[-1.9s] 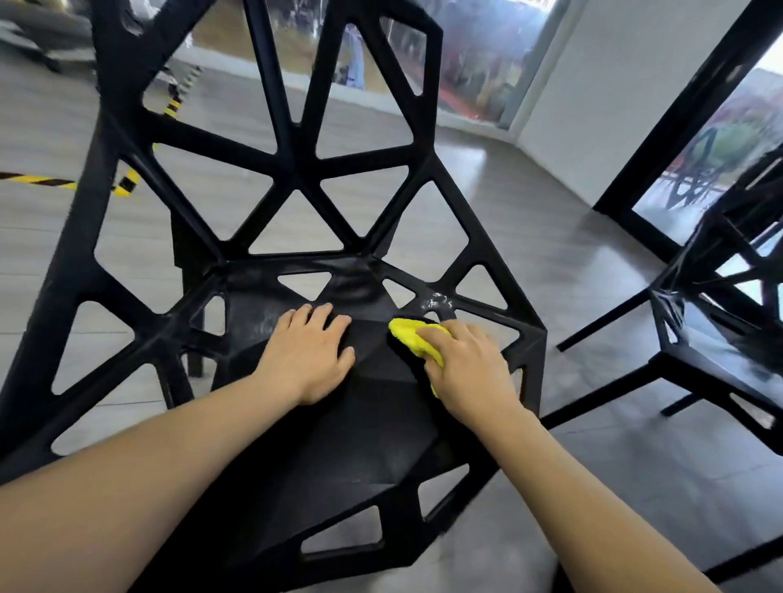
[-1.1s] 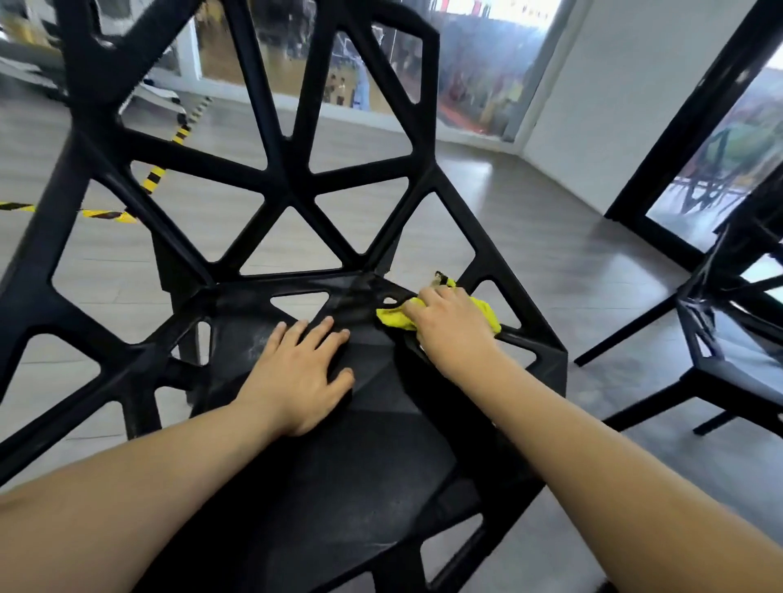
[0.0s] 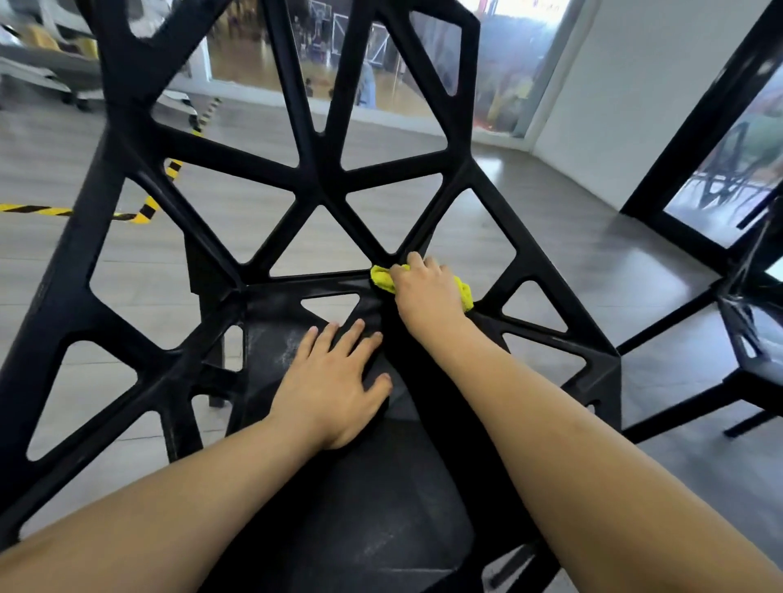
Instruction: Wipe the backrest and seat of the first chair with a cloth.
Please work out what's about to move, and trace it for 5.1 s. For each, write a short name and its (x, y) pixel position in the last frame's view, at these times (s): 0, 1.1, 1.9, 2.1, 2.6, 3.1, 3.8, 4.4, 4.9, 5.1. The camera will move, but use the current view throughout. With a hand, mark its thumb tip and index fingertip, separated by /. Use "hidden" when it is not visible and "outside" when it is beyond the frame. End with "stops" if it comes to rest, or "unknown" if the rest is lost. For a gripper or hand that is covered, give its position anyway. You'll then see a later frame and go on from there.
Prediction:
yellow cleaning cloth: (421, 286) (461, 426) (645, 371) (624, 358) (652, 376) (527, 330) (522, 231) (609, 337) (577, 297) (561, 284)
left hand: (386, 371)/(379, 326) (386, 370)/(376, 328) (486, 401)/(481, 357) stops
right hand: (406, 283)/(401, 274) (475, 446)/(478, 424) (633, 377)/(621, 363) (600, 358)/(584, 349) (632, 380)/(620, 376) (500, 327)/(496, 325) (502, 227)/(518, 214) (596, 349)/(614, 314) (556, 327)/(585, 282) (539, 315)/(571, 261)

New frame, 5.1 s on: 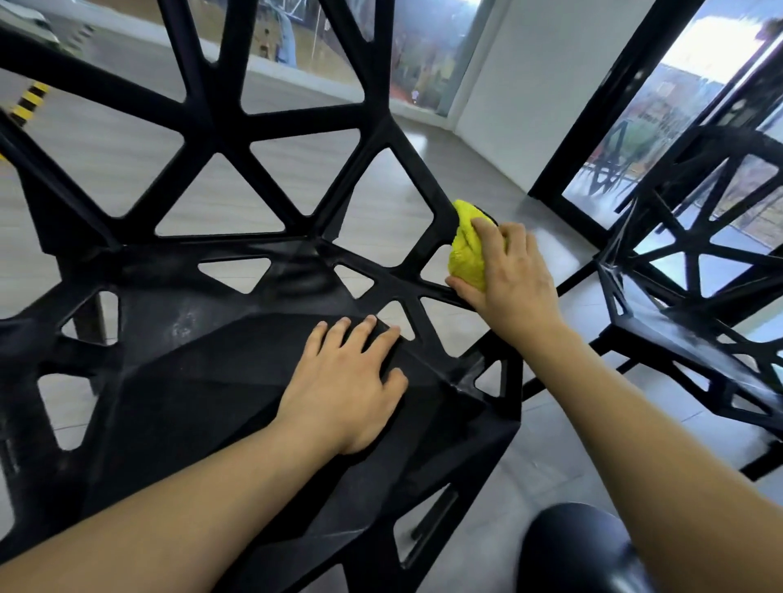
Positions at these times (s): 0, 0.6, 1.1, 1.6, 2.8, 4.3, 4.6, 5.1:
yellow cleaning cloth: (470, 247) (474, 259) (530, 295) (169, 411) (176, 279) (478, 405) (316, 540) (385, 383)
left hand: (399, 362)/(396, 315) (399, 361)/(396, 317) (391, 356)/(383, 319) (72, 432)/(65, 427) outside (291, 486)/(307, 449) (253, 513)/(278, 447) (301, 497)/(300, 456)
right hand: (450, 277)/(479, 225) (456, 284)/(483, 219) (515, 316)/(548, 267) (132, 445)/(147, 403) (157, 302)/(165, 279) (479, 421)/(478, 391) (305, 588)/(303, 513) (388, 399)/(371, 369)

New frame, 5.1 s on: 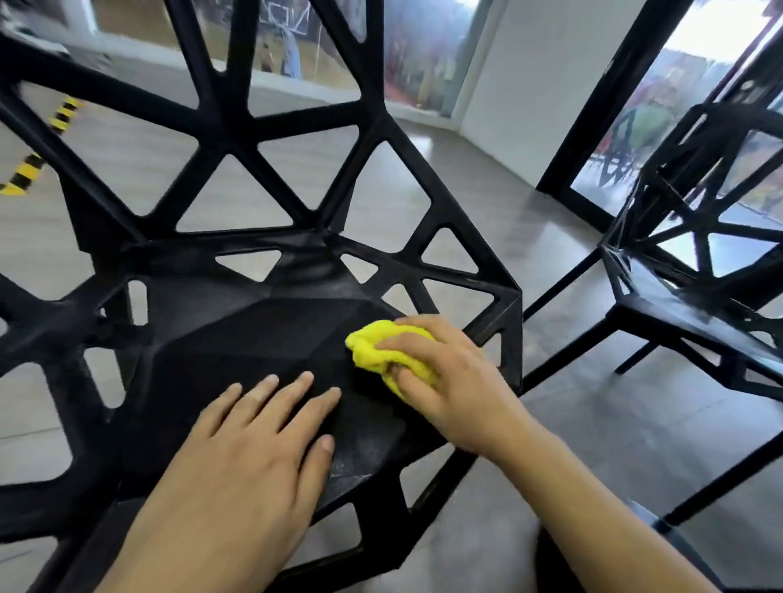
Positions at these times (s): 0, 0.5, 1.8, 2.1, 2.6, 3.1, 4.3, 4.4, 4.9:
yellow cleaning cloth: (389, 352) (310, 249) (140, 267) (99, 326) outside (68, 342) (203, 243) (192, 256) (110, 318)
left hand: (315, 446)/(315, 419) (272, 422)/(262, 401) outside/(10, 360) outside outside outside (155, 462)/(139, 440) (159, 462)/(141, 442) (151, 436)/(136, 427)
right hand: (393, 366)/(376, 340) (305, 263)/(302, 242) (121, 264)/(125, 270) (90, 320)/(111, 336) outside (43, 369)/(62, 347) (144, 245)/(143, 242) (144, 244)/(140, 238) (91, 332)/(79, 318)

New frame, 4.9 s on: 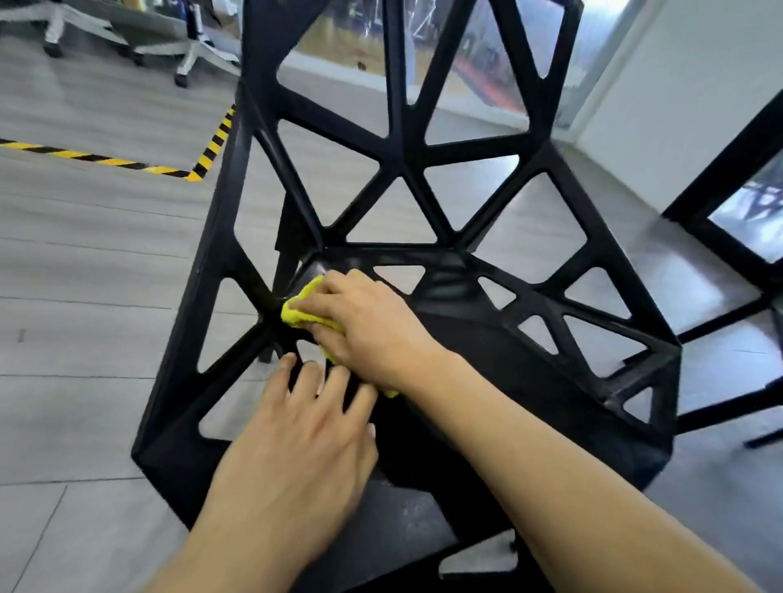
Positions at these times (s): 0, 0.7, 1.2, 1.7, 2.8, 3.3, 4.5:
yellow cleaning cloth: (318, 313) (495, 265) (571, 299) (700, 363) (486, 344) (418, 267) (528, 378)
left hand: (358, 422)/(339, 410) (449, 354)/(445, 311) (447, 350)/(444, 311) (446, 351)/(443, 314) (438, 343)/(418, 300) (435, 333)/(413, 299) (437, 416)/(411, 391)
right hand: (307, 323)/(295, 309) (459, 260)/(457, 257) (523, 288)/(517, 286) (656, 354)/(644, 348) (495, 363)/(480, 336) (410, 281)/(414, 271) (525, 379)/(512, 355)

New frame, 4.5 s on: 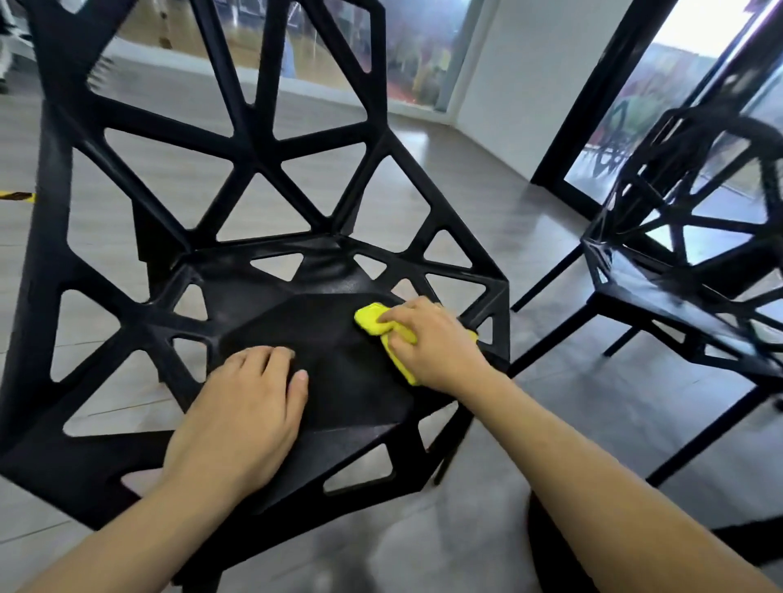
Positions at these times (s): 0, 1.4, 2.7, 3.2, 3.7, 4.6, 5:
yellow cleaning cloth: (391, 330) (425, 369) (308, 269) (290, 311) (327, 118) hidden hidden
left hand: (301, 371)/(287, 361) (335, 355)/(353, 344) (227, 391)/(219, 395) (218, 342)/(223, 344) outside unknown
right hand: (388, 330)/(378, 314) (434, 374)/(423, 354) (295, 270)/(293, 256) (278, 357)/(271, 301) (330, 160)/(325, 98) unknown

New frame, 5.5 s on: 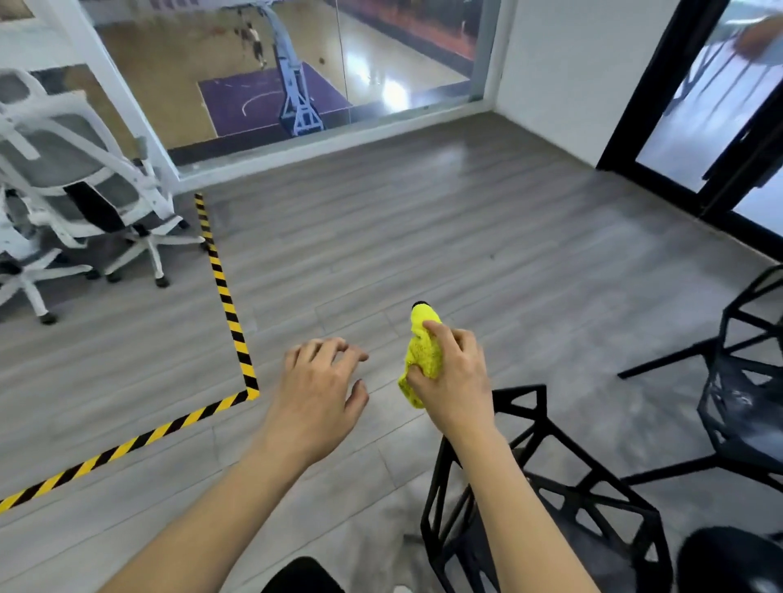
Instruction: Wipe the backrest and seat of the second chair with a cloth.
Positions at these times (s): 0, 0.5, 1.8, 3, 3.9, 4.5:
yellow cleaning cloth: (422, 350) (454, 257) (768, 295) outside outside outside
black lattice chair: (749, 389) (749, 389) (749, 389) (749, 389) (731, 349) (735, 351)
left hand: (359, 382)/(360, 362) (401, 244)/(409, 236) (710, 250)/(720, 252) (697, 388)/(700, 387) (672, 321)/(680, 310) (691, 306)/(686, 303)
right hand: (414, 369)/(426, 325) (443, 268)/(466, 241) (750, 294)/outside outside outside outside

